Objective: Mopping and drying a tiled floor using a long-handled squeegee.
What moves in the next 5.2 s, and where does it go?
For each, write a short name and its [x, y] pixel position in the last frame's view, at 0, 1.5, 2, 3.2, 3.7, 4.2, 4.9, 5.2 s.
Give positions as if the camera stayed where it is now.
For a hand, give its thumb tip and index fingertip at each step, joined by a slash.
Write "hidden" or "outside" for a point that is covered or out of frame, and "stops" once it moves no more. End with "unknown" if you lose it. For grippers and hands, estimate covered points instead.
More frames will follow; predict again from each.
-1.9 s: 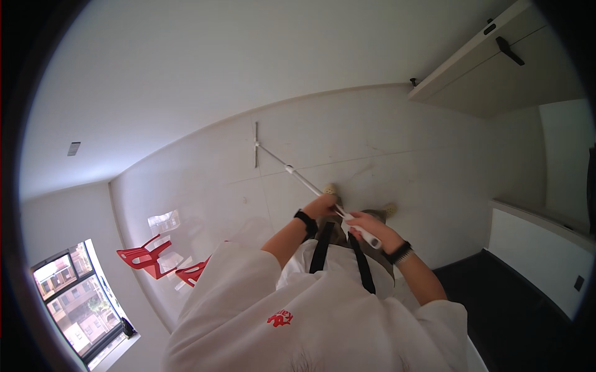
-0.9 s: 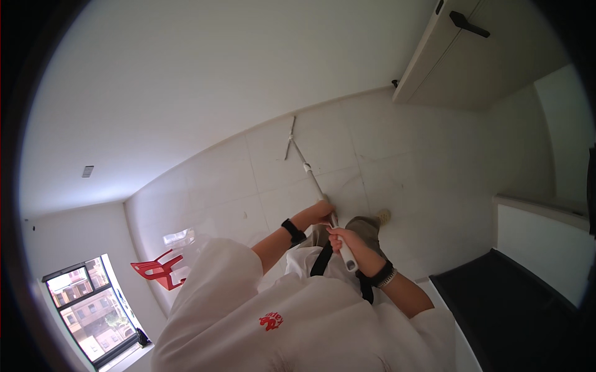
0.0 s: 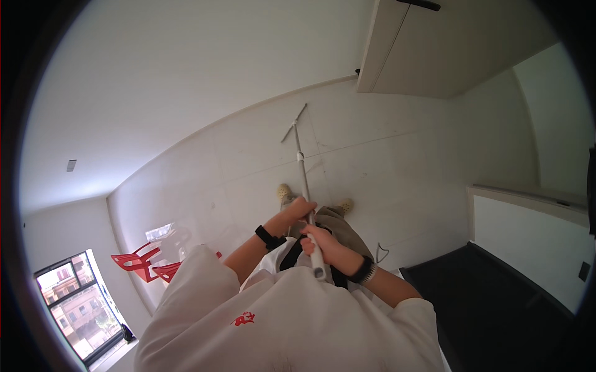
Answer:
long-handled white floor squeegee: [301, 157] [234, 168] [309, 181] [307, 206] [402, 170] [309, 160] [434, 161] [452, 147]
left hand: [315, 204]/[313, 215] [271, 199]/[270, 205] [360, 242]/[360, 235] [327, 214]/[327, 214] [423, 191]/[424, 195] [324, 179]/[324, 183] [440, 195]/[437, 201] [420, 177]/[416, 182]
right hand: [303, 229]/[306, 234] [264, 214]/[267, 220] [371, 250]/[369, 257] [367, 244]/[366, 251] [465, 247]/[459, 252] [372, 219]/[368, 226] [466, 247]/[460, 250] [457, 244]/[449, 243]

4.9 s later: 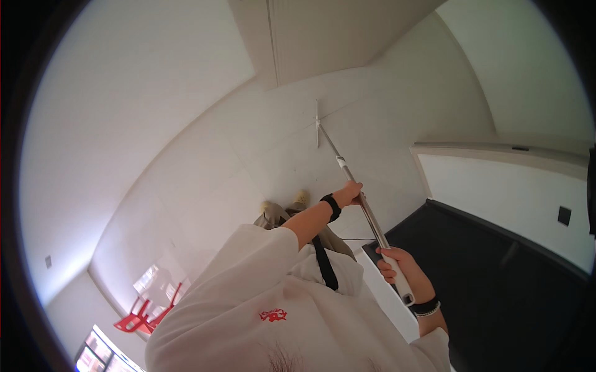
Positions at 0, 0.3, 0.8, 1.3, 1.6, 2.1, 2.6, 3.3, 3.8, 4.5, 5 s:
long-handled white floor squeegee: [342, 162] [350, 150] [374, 156] [330, 234] [303, 251] [271, 261] [264, 255] [279, 257] [286, 267] [329, 196] [322, 226]
left hand: [363, 185]/[362, 191] [332, 179]/[332, 183] [239, 113]/[238, 113] [294, 153]/[299, 152] [289, 212]/[291, 212] [289, 228]/[289, 224] [295, 236]/[293, 233] [279, 268]/[284, 271] [264, 260]/[269, 256] [308, 134]/[306, 141] [296, 189]/[293, 190]
right hand: [386, 251]/[380, 254] [374, 251]/[366, 251] [346, 268]/[337, 266] [285, 283]/[281, 284] [258, 277]/[255, 276] [258, 271]/[255, 274] [248, 256]/[248, 251] [275, 241]/[274, 241] [281, 255]/[278, 254] [315, 161]/[312, 160] [305, 203]/[303, 205]

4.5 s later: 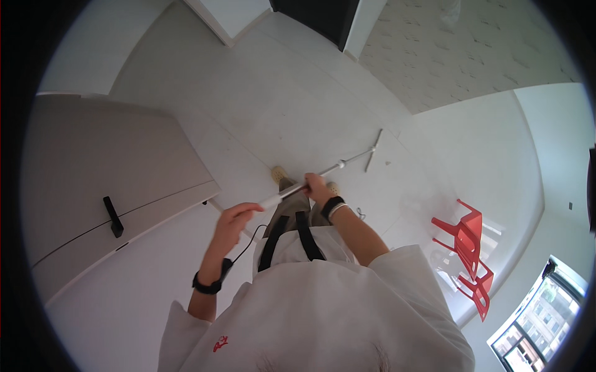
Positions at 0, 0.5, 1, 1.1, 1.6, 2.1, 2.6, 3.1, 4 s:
long-handled white floor squeegee: [341, 165] [379, 173] [339, 158] [316, 153] [260, 132] [377, 155] [376, 115] [370, 90] [366, 92]
left hand: [252, 215]/[261, 214] [320, 224]/[323, 225] [264, 186]/[265, 192] [216, 191]/[220, 198] [163, 203]/[167, 207] [328, 186]/[326, 185] [301, 116]/[296, 130] [297, 92]/[296, 109] [295, 104]/[294, 119]
right hand: [306, 173]/[305, 177] [356, 183]/[357, 187] [316, 177]/[319, 176] [282, 176]/[284, 175] [243, 158]/[244, 162] [366, 166]/[367, 169] [336, 134]/[336, 139] [329, 119]/[329, 125] [332, 117]/[332, 121]

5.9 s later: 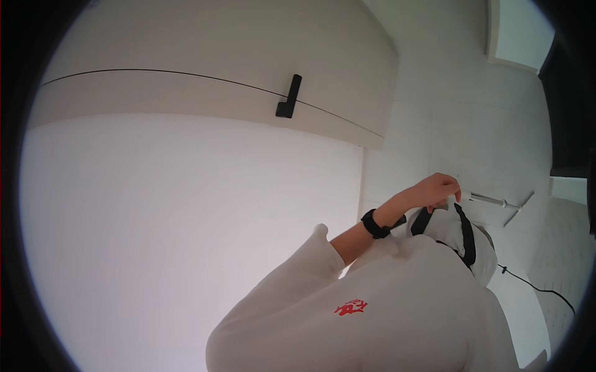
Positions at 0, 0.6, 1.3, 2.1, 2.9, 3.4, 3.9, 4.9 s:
long-handled white floor squeegee: [503, 203] [504, 193] [509, 218] [512, 214] [498, 220] [443, 149] [453, 182] [418, 138]
left hand: [457, 187]/[454, 201] [455, 178]/[453, 194] [463, 214]/[462, 222] [443, 227]/[440, 231] [456, 174]/[452, 179] [353, 104]/[351, 117] [382, 128]/[377, 134] [351, 91]/[346, 97]
right hand: [564, 309]/[566, 299] [516, 252]/[513, 245] [567, 236]/[565, 222] [487, 213]/[479, 211] [487, 216]/[486, 214] [406, 143]/[410, 144] [439, 179]/[434, 176] [394, 139]/[396, 140]

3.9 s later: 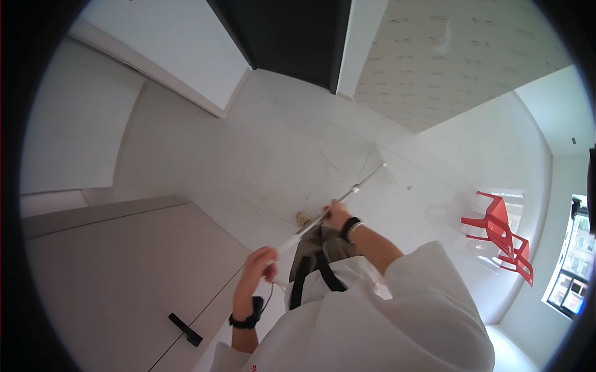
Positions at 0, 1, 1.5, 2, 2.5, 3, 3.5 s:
long-handled white floor squeegee: [355, 189] [290, 208] [255, 192] [371, 160] [392, 119] [296, 119] [331, 98]
left hand: [273, 254]/[277, 262] [205, 261]/[210, 271] [179, 261]/[181, 263] [305, 208]/[306, 213] [345, 127]/[347, 135] [255, 202]/[265, 204] [325, 143]/[332, 151]
right hand: [334, 201]/[329, 205] [271, 232]/[273, 230] [250, 208]/[250, 213] [354, 176]/[353, 180] [369, 140]/[366, 147] [282, 167]/[285, 171] [328, 125]/[331, 131]

